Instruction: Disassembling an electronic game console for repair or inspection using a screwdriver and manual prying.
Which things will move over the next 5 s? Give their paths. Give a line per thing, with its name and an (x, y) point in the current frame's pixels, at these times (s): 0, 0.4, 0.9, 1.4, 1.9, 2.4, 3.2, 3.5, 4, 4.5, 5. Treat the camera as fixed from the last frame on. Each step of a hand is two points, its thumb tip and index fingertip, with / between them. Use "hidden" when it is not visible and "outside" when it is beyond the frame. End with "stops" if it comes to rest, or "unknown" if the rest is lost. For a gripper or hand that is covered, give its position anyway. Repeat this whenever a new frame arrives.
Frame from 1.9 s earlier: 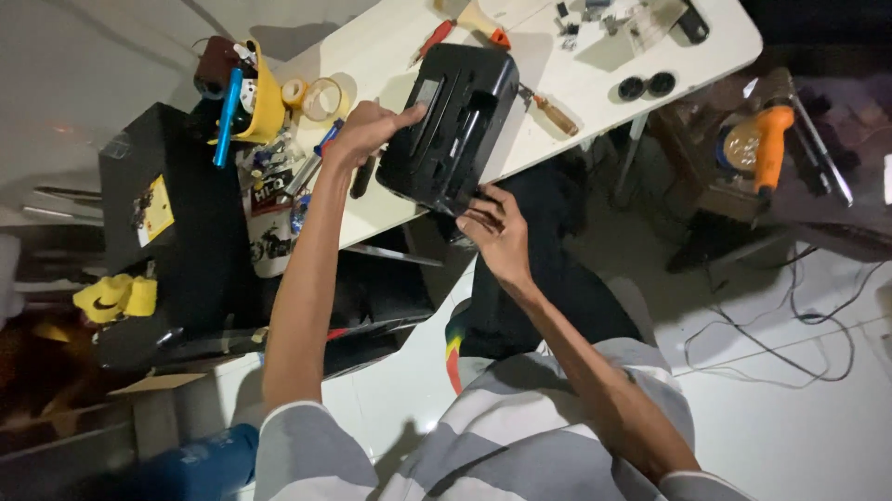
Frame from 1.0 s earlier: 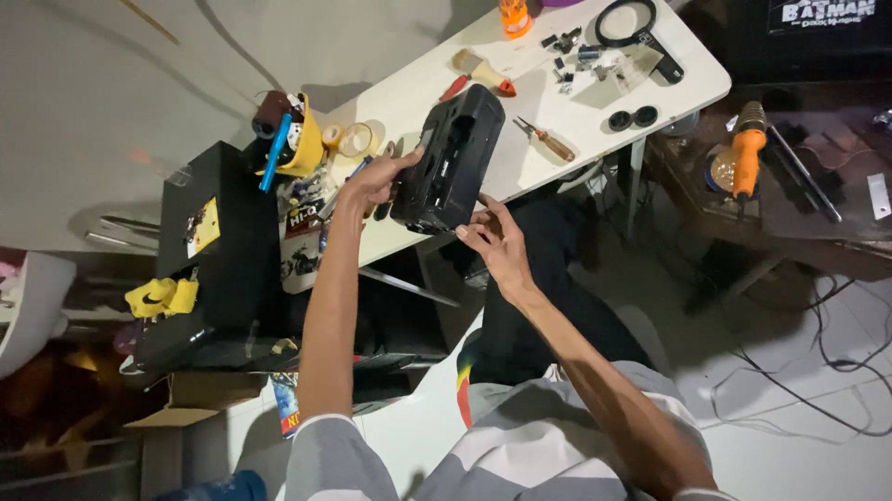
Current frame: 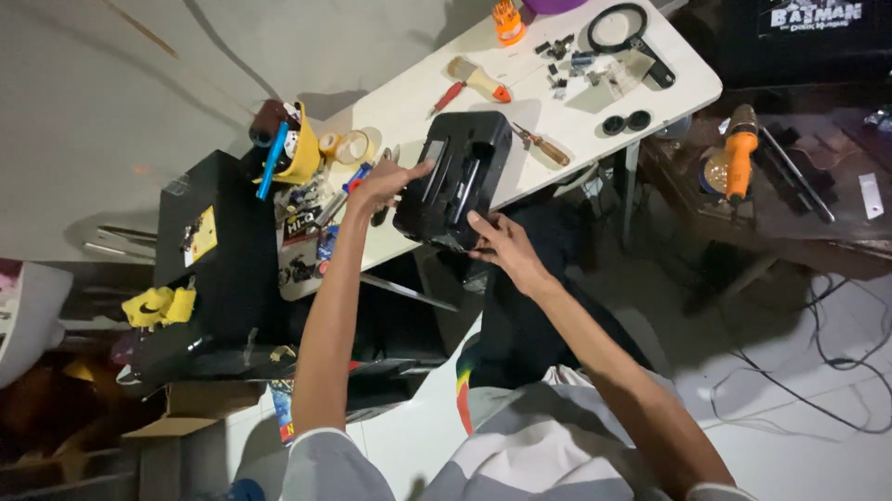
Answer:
black plastic game console: (453, 178) (452, 180) (454, 184) (452, 180) (436, 166) (437, 170) (446, 183) stops
left hand: (434, 162)/(394, 153) (438, 163)/(396, 149) (439, 162)/(396, 148) (432, 158)/(386, 147) (413, 159)/(407, 168) (409, 159)/(407, 170) (437, 174)/(405, 174) (435, 165)/(405, 172) (433, 165)/(389, 157) (423, 158)/(404, 174) (430, 162)/(392, 159)
right hand: (469, 215)/(477, 222) (446, 214)/(472, 217) (448, 225)/(473, 221) (469, 240)/(468, 222) (439, 237)/(463, 204) (437, 239)/(459, 206) (459, 230)/(469, 226) (438, 225)/(468, 221) (514, 165)/(481, 131) (505, 158)/(475, 134) (475, 169)/(502, 135)

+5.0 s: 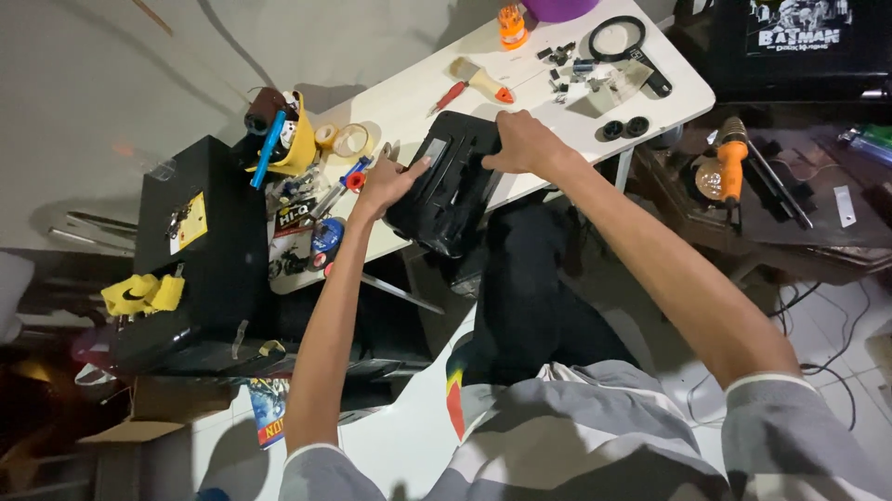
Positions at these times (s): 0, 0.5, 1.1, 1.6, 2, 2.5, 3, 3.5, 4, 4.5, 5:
left hand: (434, 159)/(393, 156) (435, 162)/(407, 175) (441, 152)/(408, 163) (435, 154)/(403, 168) (445, 166)/(412, 182) (444, 167)/(413, 181) (440, 165)/(405, 171) (448, 165)/(404, 166) (447, 166)/(407, 171) stops
right hand: (477, 169)/(504, 138) (475, 161)/(503, 122) (477, 168)/(502, 128) (475, 165)/(500, 129) (476, 165)/(498, 128) (469, 167)/(493, 126) (465, 161)/(491, 123) (471, 157)/(494, 121) (470, 159)/(493, 120) (473, 161)/(493, 121) (482, 143)/(506, 112)

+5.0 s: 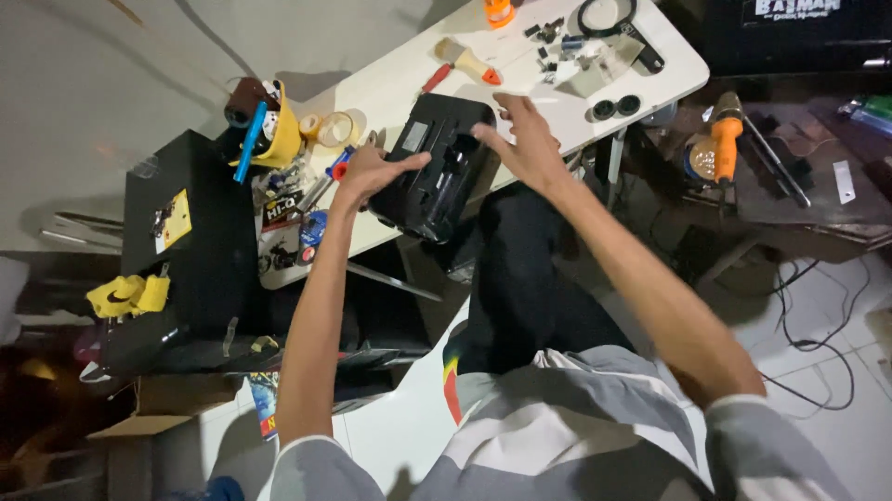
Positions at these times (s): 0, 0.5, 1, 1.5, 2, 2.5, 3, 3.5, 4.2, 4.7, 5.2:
black plastic game console: (435, 166) (434, 167) (436, 166) (435, 166) (435, 168) (434, 166) (432, 165) (432, 163) (431, 164) (417, 161) (415, 165)
left hand: (431, 161)/(394, 164) (429, 162)/(387, 162) (429, 157)/(389, 159) (430, 161)/(387, 159) (428, 162)/(387, 160) (429, 158)/(380, 149) (426, 157)/(376, 137) (424, 157)/(376, 146) (433, 159)/(397, 166) (398, 152)/(386, 170) (388, 156)/(382, 170)
right hand: (468, 129)/(493, 95) (450, 222)/(452, 216) (434, 195)/(447, 212) (437, 199)/(447, 215) (429, 209)/(450, 213) (448, 238)/(446, 212) (442, 227)/(436, 221) (454, 244)/(479, 205) (430, 204)/(429, 209) (403, 241)/(410, 196) (400, 242)/(416, 206)

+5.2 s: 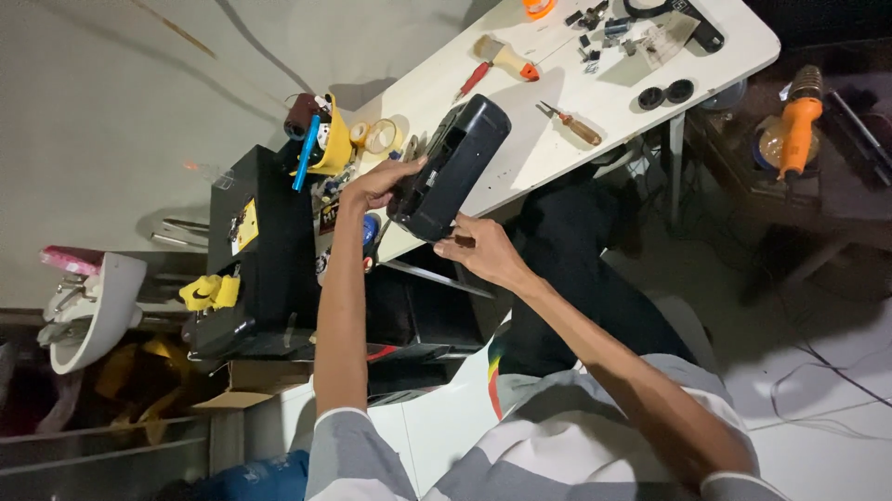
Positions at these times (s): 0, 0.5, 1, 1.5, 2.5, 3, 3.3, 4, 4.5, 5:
black plastic game console: (450, 168) (453, 174) (464, 179) (463, 176) (465, 184) (463, 182) (463, 183) (464, 186) (465, 186) (455, 187)
left hand: (425, 161)/(421, 174) (428, 162)/(424, 176) (456, 177)/(429, 169) (455, 174)/(423, 163) (451, 182)/(439, 163) (449, 177)/(437, 160) (451, 179)/(437, 161) (451, 183)/(438, 166) (451, 187)/(438, 165) (424, 236)/(380, 206)
right hand: (432, 246)/(450, 210) (445, 249)/(456, 219) (453, 231)/(462, 244) (536, 158)/(539, 131) (522, 167)/(528, 169) (506, 149)/(547, 155) (505, 149)/(540, 159) (497, 151)/(540, 157) (494, 148)/(541, 155) (481, 153)/(539, 144)

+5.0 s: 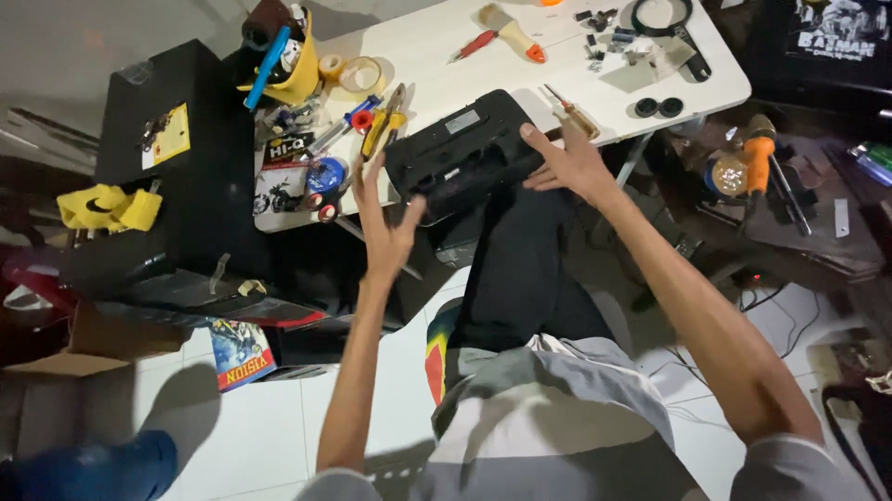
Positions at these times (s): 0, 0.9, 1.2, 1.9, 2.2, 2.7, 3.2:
black plastic game console: (464, 154) (452, 159) (453, 150) (454, 138) (452, 133) (451, 126) (465, 123)
left hand: (426, 198)/(381, 155) (441, 208)/(412, 169) (448, 194)/(417, 146) (455, 172)/(437, 126) (451, 166)/(428, 121) (450, 160)/(417, 96) (454, 160)/(447, 113)
right hand: (514, 123)/(549, 132) (498, 183)/(474, 139) (493, 167)/(475, 124) (477, 158)/(462, 97) (454, 159)/(443, 107) (459, 157)/(448, 103) (472, 153)/(461, 93)

